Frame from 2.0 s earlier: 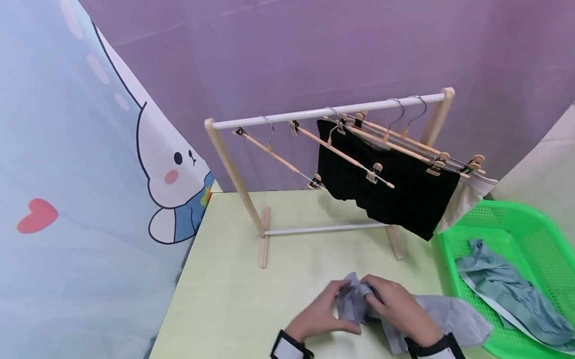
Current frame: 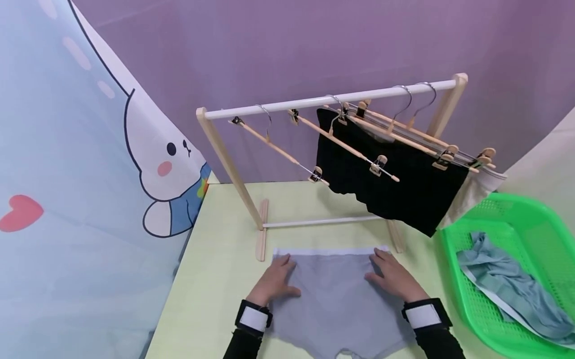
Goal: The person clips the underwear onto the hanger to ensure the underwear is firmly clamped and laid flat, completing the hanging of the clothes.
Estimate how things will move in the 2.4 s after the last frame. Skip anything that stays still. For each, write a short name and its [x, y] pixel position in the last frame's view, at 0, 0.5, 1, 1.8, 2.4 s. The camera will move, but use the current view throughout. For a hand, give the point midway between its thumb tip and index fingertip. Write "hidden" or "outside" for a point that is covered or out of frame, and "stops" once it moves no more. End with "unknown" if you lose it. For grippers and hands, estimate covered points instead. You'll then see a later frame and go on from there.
gray boxer briefs: [336, 302] [330, 289] stops
left hand: [293, 273] [281, 246] [239, 183] [249, 186] unknown
right hand: [368, 266] [364, 262] [364, 263] [367, 205] unknown

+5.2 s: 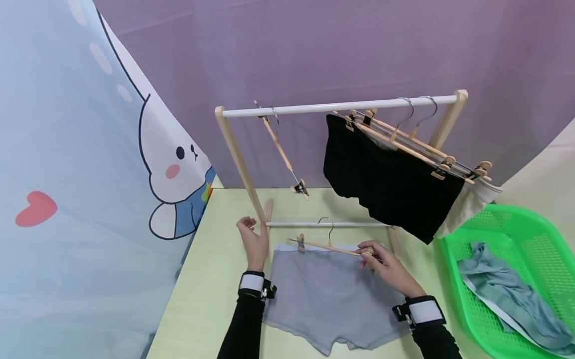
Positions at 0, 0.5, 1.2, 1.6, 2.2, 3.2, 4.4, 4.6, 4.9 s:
wooden clip hanger: [331, 248] [329, 244] [332, 242] [334, 244] [330, 239] stops
left hand: [258, 220] [355, 235] [377, 238] [379, 241] [374, 236] [365, 225] [355, 236] [329, 234] [295, 244]
right hand: [360, 251] [360, 250] [366, 242] [375, 245] [386, 252] [368, 241] [372, 240] [373, 234] [341, 230]

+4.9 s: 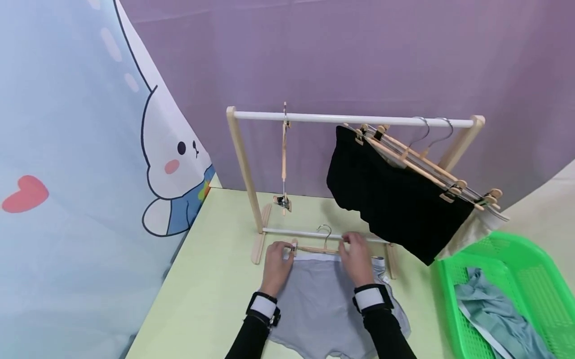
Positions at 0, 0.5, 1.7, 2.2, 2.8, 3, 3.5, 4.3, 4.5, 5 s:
gray boxer briefs: [324, 304] [321, 306] [339, 300] [342, 299] [340, 300] [339, 300] [327, 304] stops
left hand: [292, 251] [283, 260] [285, 257] [286, 255] [286, 257] [285, 260] [284, 266] [283, 259] stops
right hand: [340, 241] [300, 248] [289, 250] [289, 254] [288, 248] [286, 248] [283, 248] [284, 249] [284, 250] [293, 246]

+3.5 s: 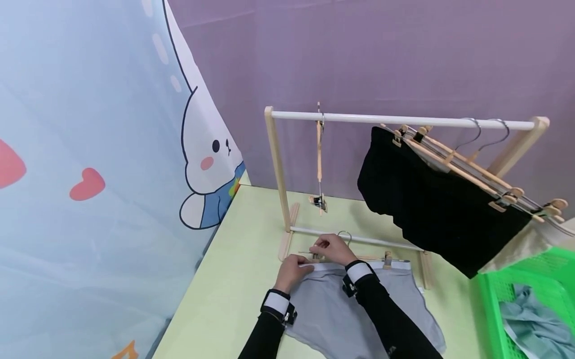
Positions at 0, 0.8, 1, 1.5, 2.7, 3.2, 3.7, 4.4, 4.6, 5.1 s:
gray boxer briefs: [355, 309] [354, 311] [354, 311] [356, 313] [352, 309] [349, 310] [351, 312] [395, 261] [409, 245] [416, 211]
wooden clip hanger: [350, 256] [352, 259] [352, 260] [352, 263] [350, 261] [352, 262] [352, 263] [393, 224] [402, 206] [425, 163]
left hand: [311, 267] [310, 259] [309, 259] [310, 259] [283, 225] [281, 188] [285, 193] stops
right hand: [310, 249] [311, 250] [311, 250] [320, 248] [385, 272] [390, 271] [392, 272] [440, 254] [456, 243] [474, 220]

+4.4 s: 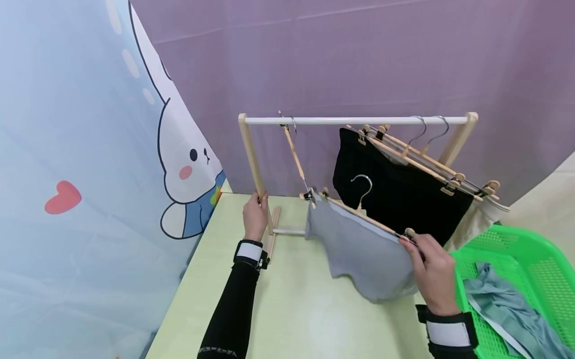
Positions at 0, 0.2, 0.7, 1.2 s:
gray boxer briefs: [364, 247] [373, 231] [374, 199] hidden
wooden clip hanger: [361, 214] [366, 197] [380, 157] hidden
right hand: [402, 238] [412, 226] [423, 203] unknown

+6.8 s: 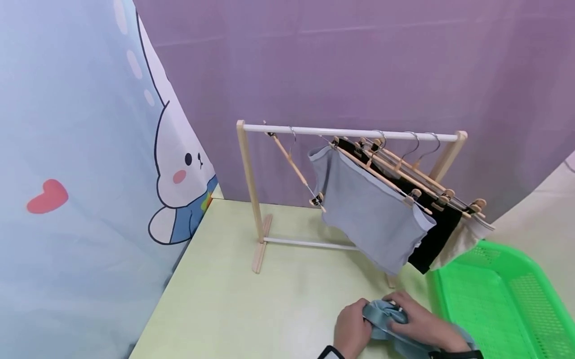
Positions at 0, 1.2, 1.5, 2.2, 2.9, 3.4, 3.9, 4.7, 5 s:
teal boxer briefs: [400, 325] [341, 321] [335, 317] [327, 315] [322, 311] stops
left hand: [369, 313] [296, 287] [275, 291] [269, 267] [258, 238] [254, 193] [258, 200] stops
right hand: [381, 314] [379, 306] [379, 302] [383, 277] [369, 296] [368, 294] [362, 291] [305, 195] [308, 193]

